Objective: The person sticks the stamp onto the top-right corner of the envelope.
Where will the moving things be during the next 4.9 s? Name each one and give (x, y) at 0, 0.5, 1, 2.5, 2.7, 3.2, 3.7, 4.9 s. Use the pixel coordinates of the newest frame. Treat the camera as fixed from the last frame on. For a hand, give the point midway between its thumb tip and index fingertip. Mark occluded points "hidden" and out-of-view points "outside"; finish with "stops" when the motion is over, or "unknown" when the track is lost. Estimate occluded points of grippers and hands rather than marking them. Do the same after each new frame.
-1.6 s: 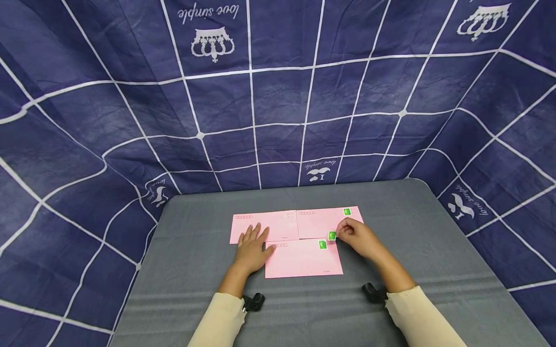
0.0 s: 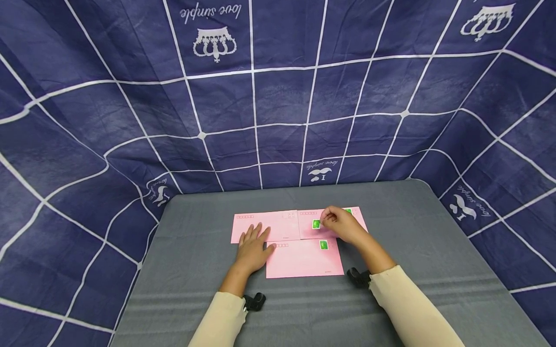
green postage stamp: (316, 224) (310, 222) (305, 221) (290, 218) (289, 217) stops
right hand: (320, 223) (314, 222) (308, 220) (293, 216) (291, 215) stops

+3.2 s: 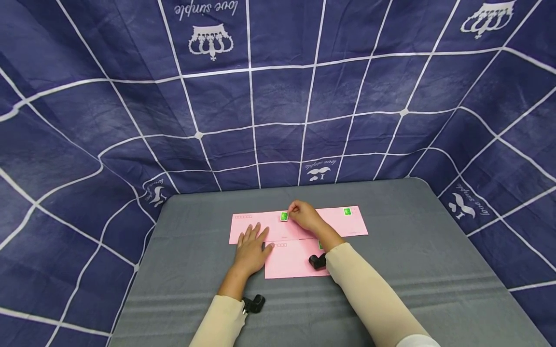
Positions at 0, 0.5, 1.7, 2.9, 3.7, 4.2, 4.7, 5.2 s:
right hand: (286, 215) (285, 214) (285, 214) (286, 212) (292, 208) (298, 205) (310, 206) (322, 210)

